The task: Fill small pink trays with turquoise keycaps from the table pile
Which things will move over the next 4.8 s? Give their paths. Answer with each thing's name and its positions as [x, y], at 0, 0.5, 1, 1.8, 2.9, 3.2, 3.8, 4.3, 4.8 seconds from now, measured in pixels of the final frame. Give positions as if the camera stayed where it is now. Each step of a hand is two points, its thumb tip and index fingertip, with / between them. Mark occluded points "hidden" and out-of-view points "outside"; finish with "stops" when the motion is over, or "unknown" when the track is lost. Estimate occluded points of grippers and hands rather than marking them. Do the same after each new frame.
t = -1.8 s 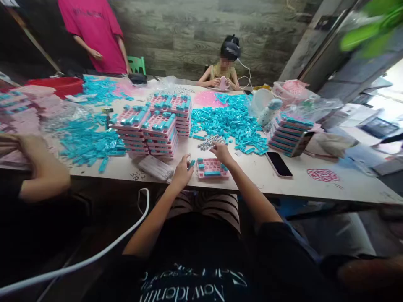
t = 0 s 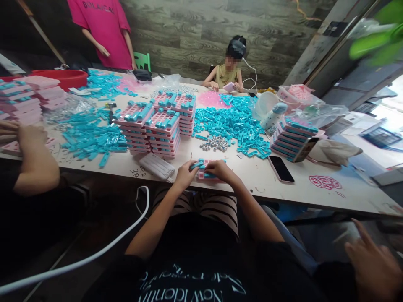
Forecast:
long turquoise keycap: [197, 165] [198, 167] [200, 166] [212, 162] [207, 169] [207, 170] hidden hidden hidden
left hand: [198, 168]/[198, 162] [199, 170]/[200, 166] [198, 170]/[199, 165] [205, 172]/[206, 170] [203, 170]/[205, 166] [205, 179]/[208, 170] [206, 180]/[208, 173] stops
right hand: [206, 171]/[204, 172] [206, 171]/[204, 172] [207, 171]/[204, 172] [216, 164]/[215, 162] [210, 170]/[209, 168] [209, 171]/[206, 169] [207, 180]/[205, 174] [206, 180]/[209, 178] [205, 180]/[209, 178]

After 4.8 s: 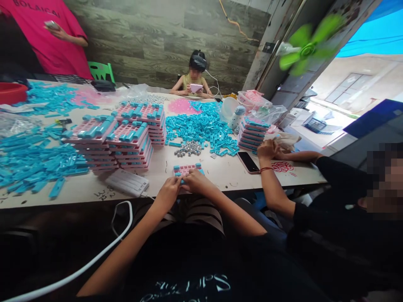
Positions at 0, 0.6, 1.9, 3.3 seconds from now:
left hand: [181, 186]/[185, 178] [191, 188]/[191, 175] [194, 194]/[194, 179] [192, 194]/[194, 180]
right hand: [182, 186]/[186, 183] [204, 153]/[202, 152] [202, 180]/[199, 179] [228, 146]/[231, 143]

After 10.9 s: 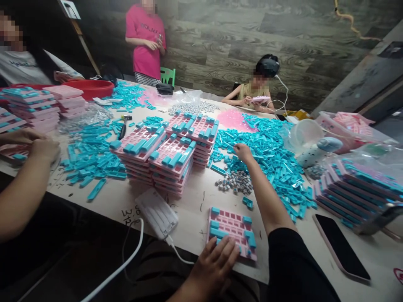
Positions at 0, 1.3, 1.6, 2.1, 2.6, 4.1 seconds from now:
pink keyboard tray: [232, 233] [232, 233] [232, 233] [232, 233] [232, 233] [234, 224]
short turquoise keycap: hidden [224, 145] [236, 141] [264, 260] [256, 254] [256, 241]
left hand: [233, 278]/[239, 248] [229, 261]/[239, 249] [232, 274]/[238, 248] [242, 283]/[243, 251] [246, 277]/[249, 250] [213, 233]/[210, 210]
right hand: [235, 147]/[233, 148] [225, 147]/[224, 146] [235, 145]/[233, 142] [266, 263]/[264, 252] [263, 264]/[258, 250] [260, 247]/[254, 232]

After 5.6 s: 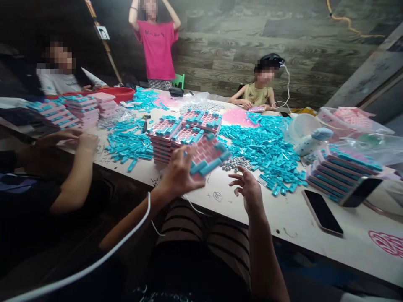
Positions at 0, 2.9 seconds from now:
pink keyboard tray: [207, 156] [190, 134]
left hand: [202, 179]/[198, 145] [201, 134]/[194, 126]
right hand: [244, 171]/[237, 168] [236, 186]/[231, 186]

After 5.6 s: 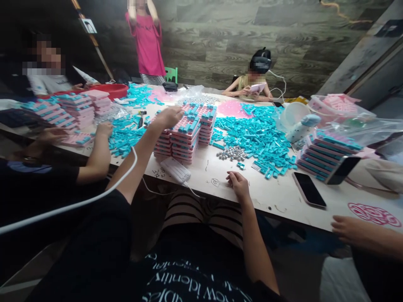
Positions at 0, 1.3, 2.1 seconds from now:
left hand: [183, 113]/[184, 113] [193, 115]/[192, 118] [173, 118]/[174, 114]

